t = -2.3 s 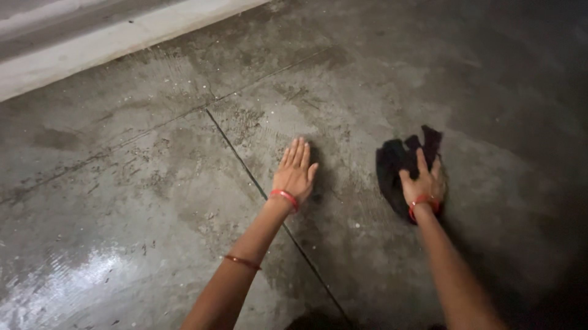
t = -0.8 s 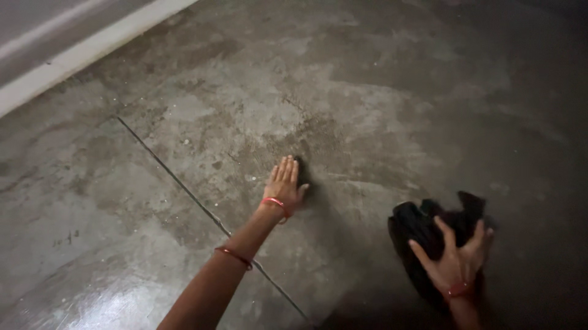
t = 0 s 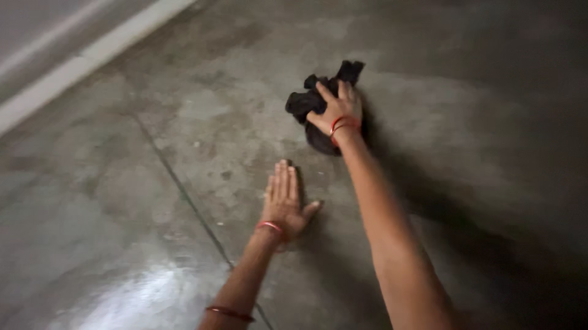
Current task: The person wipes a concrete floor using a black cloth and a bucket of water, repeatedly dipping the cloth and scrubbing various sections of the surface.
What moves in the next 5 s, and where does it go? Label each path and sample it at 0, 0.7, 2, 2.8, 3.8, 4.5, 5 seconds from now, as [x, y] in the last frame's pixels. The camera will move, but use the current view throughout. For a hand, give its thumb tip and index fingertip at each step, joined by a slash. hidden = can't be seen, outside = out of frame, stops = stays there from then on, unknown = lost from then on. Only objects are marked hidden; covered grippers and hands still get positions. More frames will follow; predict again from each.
black cloth: [323, 108] outside [445, 324] [312, 201] outside outside outside
left hand: [318, 203]/[289, 167] [292, 235]/[286, 200] [231, 290]/[232, 253] [295, 221]/[292, 188] outside outside outside/[376, 321]
right hand: [308, 114]/[318, 81] [584, 301]/outside [422, 319]/[465, 292] [293, 200]/[301, 165] outside outside outside

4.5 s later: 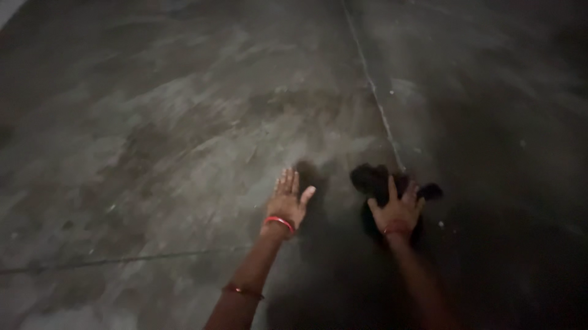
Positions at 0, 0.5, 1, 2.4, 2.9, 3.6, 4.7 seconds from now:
black cloth: [390, 200] [312, 205] [314, 221] [247, 241] [268, 112] [441, 98] [513, 321]
left hand: [312, 189]/[294, 171] [251, 221]/[231, 202] [246, 215]/[228, 197] [270, 171]/[258, 156] [256, 109]/[244, 105] [410, 130]/[398, 111] [435, 203]/[424, 177]
right hand: [370, 201]/[394, 177] [287, 212]/[296, 191] [340, 211]/[345, 200] [237, 262]/[230, 231] [256, 117]/[250, 100] [426, 91]/[441, 80] [502, 291]/[548, 301]

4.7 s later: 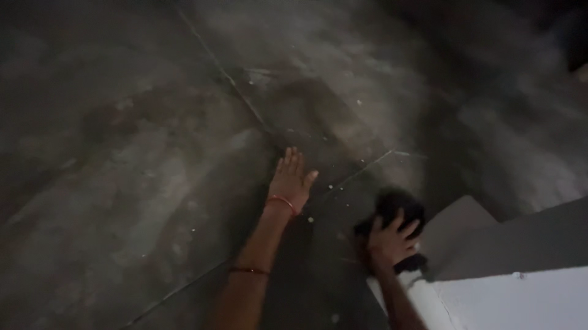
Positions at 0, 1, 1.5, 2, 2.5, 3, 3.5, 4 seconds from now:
black cloth: [390, 234] [375, 217] [265, 126] [257, 309] [281, 228] [322, 250] [327, 272] outside
left hand: [315, 170]/[300, 150] [254, 167]/[251, 148] [249, 159]/[240, 136] [235, 164]/[217, 159] [280, 191]/[264, 176] [348, 252]/[314, 233] outside outside
right hand: [378, 216]/[404, 209] [355, 218]/[379, 199] [247, 138]/[247, 116] outside/[224, 316] [258, 233]/[265, 204] [312, 260]/[320, 233] [310, 295]/[302, 263] outside

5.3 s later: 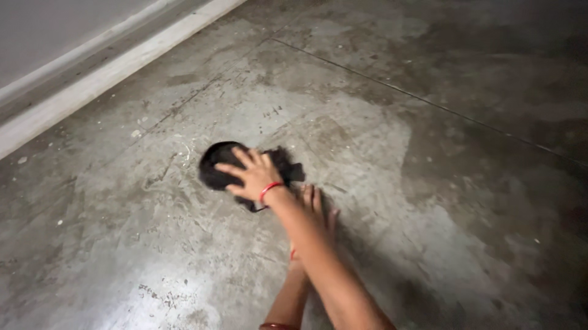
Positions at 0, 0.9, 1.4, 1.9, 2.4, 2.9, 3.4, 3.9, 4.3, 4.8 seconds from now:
black cloth: [244, 172] outside [217, 260] outside outside [400, 308] outside outside [216, 212] [476, 328]
left hand: [336, 210]/[312, 185] [323, 278]/[311, 242] [238, 245]/[223, 218] [317, 320]/[312, 276] outside/[323, 285] [321, 313]/[312, 270] [86, 312]/[98, 298] [121, 309]/[127, 290] [165, 276]/[156, 249] [180, 311]/[164, 276]
right hand: [227, 190]/[216, 165] outside [202, 278]/[200, 248] outside/[469, 304] outside [361, 305]/[380, 278] outside outside [210, 220]/[203, 196] outside/[473, 301]

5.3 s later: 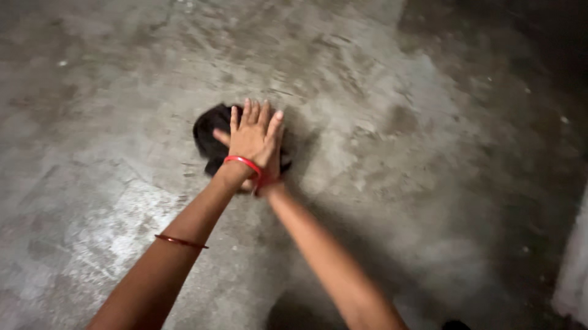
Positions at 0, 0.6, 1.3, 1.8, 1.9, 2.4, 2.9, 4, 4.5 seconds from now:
black cloth: [234, 142] [546, 238] [154, 203] [328, 84] [325, 65] [99, 157] [94, 157] outside outside
left hand: [282, 121]/[265, 102] [399, 188]/[397, 155] [218, 145]/[207, 120] [134, 168]/[102, 145] [133, 170]/[96, 146] [100, 158]/[67, 156] [4, 205]/[11, 199] outside outside
right hand: [226, 155]/[235, 118] [520, 233]/[557, 217] [149, 212]/[147, 172] [303, 86]/[325, 55] [298, 67]/[324, 38] [104, 187]/[64, 154] [66, 132]/[40, 110] [43, 12]/outside outside

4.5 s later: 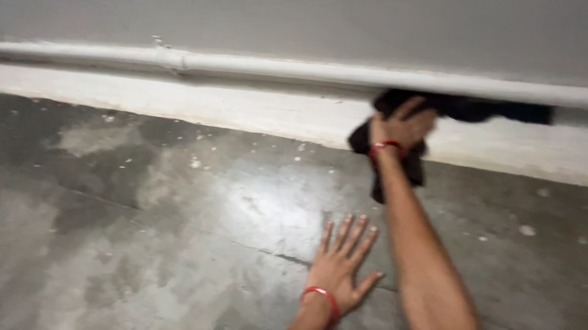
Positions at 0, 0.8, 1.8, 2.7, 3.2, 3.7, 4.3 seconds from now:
black cloth: [404, 133] [315, 262] [299, 179] outside outside [226, 296] outside
left hand: [380, 275]/[373, 226] outside [237, 306]/[224, 267] outside outside [179, 327]/[168, 302] outside/[353, 298]
right hand: [377, 110]/[423, 98] [327, 294]/[287, 274] [261, 200]/[267, 167] outside outside [181, 315]/[182, 276] outside

